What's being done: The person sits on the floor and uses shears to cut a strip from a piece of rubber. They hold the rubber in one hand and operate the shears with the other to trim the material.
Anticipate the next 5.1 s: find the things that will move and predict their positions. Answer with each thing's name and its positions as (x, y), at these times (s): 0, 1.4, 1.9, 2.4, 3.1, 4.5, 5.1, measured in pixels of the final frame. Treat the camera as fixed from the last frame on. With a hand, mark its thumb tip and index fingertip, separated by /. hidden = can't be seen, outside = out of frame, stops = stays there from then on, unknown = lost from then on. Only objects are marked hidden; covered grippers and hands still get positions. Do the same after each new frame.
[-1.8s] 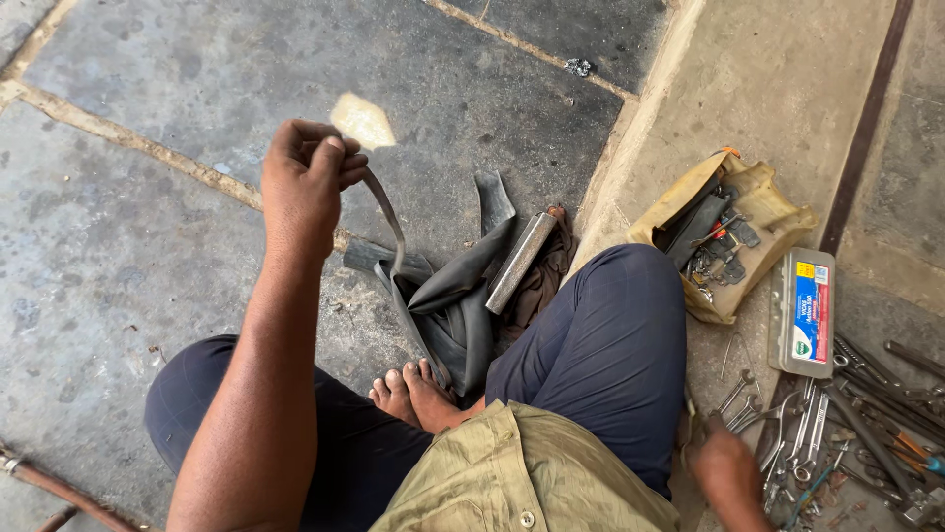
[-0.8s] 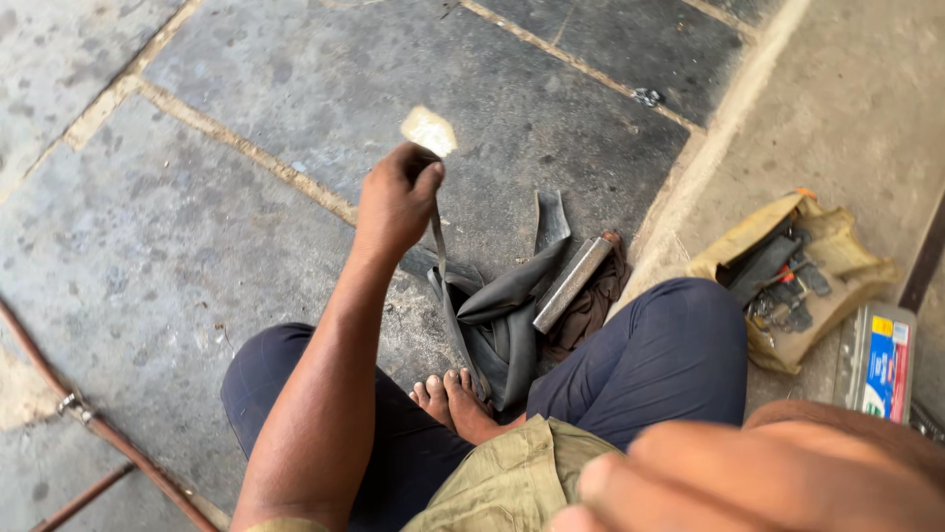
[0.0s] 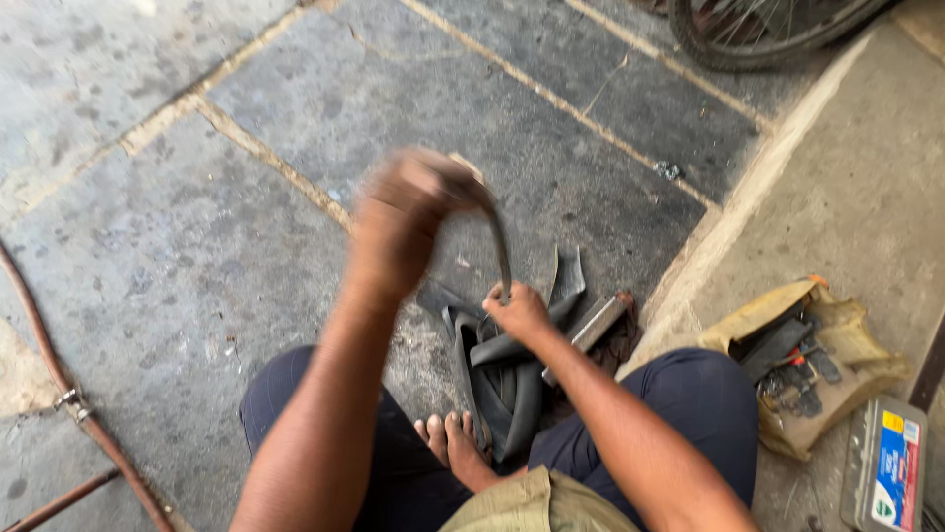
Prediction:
thin grey rubber strip: (503, 273) (497, 285) (707, 212) (855, 276) (862, 280) stops
wide grey piece of rubber inner tube: (506, 369) (506, 369) (506, 369) (492, 371) (578, 303) (560, 295) (607, 306)
left hand: (444, 184)/(454, 181) (467, 181)/(463, 181) (521, 295)/(514, 273) (491, 402)/(480, 379) (547, 238)/(546, 239) (543, 258)/(548, 259) (592, 358)/(584, 357)
right hand: (485, 306)/(493, 302) (487, 332)/(491, 335) (890, 201)/(877, 197) (906, 250)/(933, 240) (594, 274)/(586, 256) (572, 328)/(545, 314) (644, 252)/(635, 240)

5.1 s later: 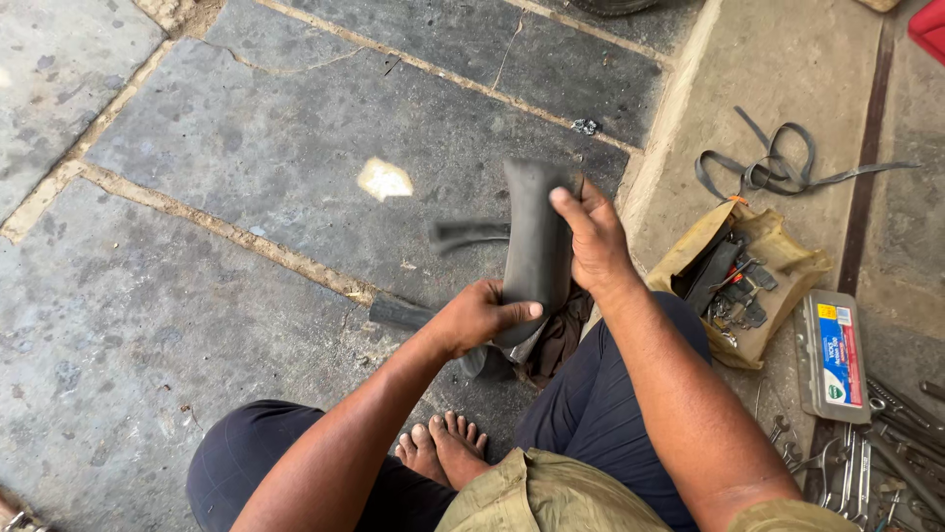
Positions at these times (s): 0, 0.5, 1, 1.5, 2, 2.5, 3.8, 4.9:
wide grey piece of rubber inner tube: (529, 259) (500, 283) (505, 275) (514, 257) (517, 271) (491, 259) (491, 244) (480, 238)
left hand: (539, 311)/(535, 311) (452, 226)/(486, 247) (497, 262)/(486, 264) (528, 309)/(503, 276) (517, 297)/(511, 300) (486, 256)/(482, 247) (494, 284)/(498, 264) (404, 235)/(390, 204)
right hand: (558, 192)/(549, 181) (515, 261)/(509, 246) (521, 284)/(497, 270) (538, 242)/(529, 237) (579, 218)/(541, 219) (520, 257)/(510, 238) (506, 272)/(523, 254) (718, 505)/(711, 455)

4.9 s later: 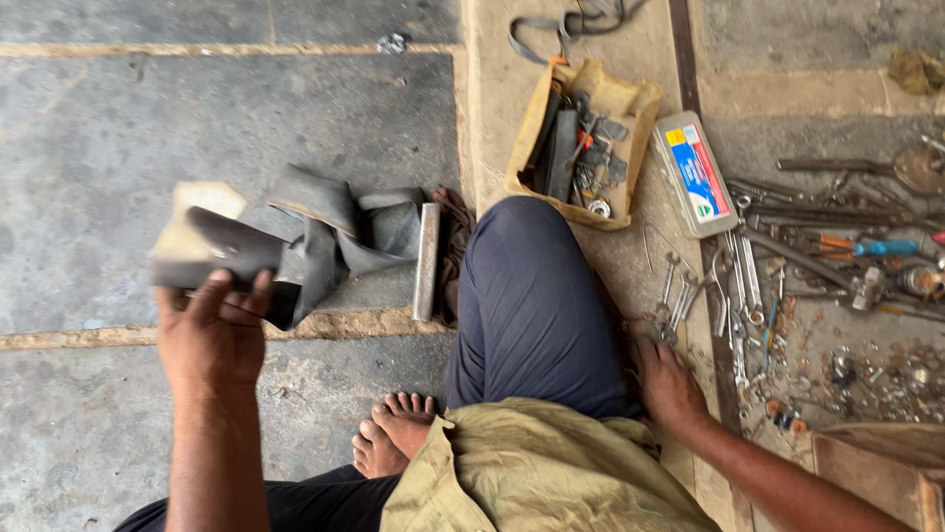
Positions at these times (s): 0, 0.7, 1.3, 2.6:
metal shears with brass handles: (626, 334) (673, 292) (361, 312) (360, 313)
left hand: (217, 275)/(183, 246) (244, 260)/(238, 243) (274, 272)/(249, 238) (294, 277)/(265, 240)
right hand: (661, 370)/(643, 329) (657, 333)/(669, 309) (378, 376)/(378, 352) (366, 364)/(377, 339)

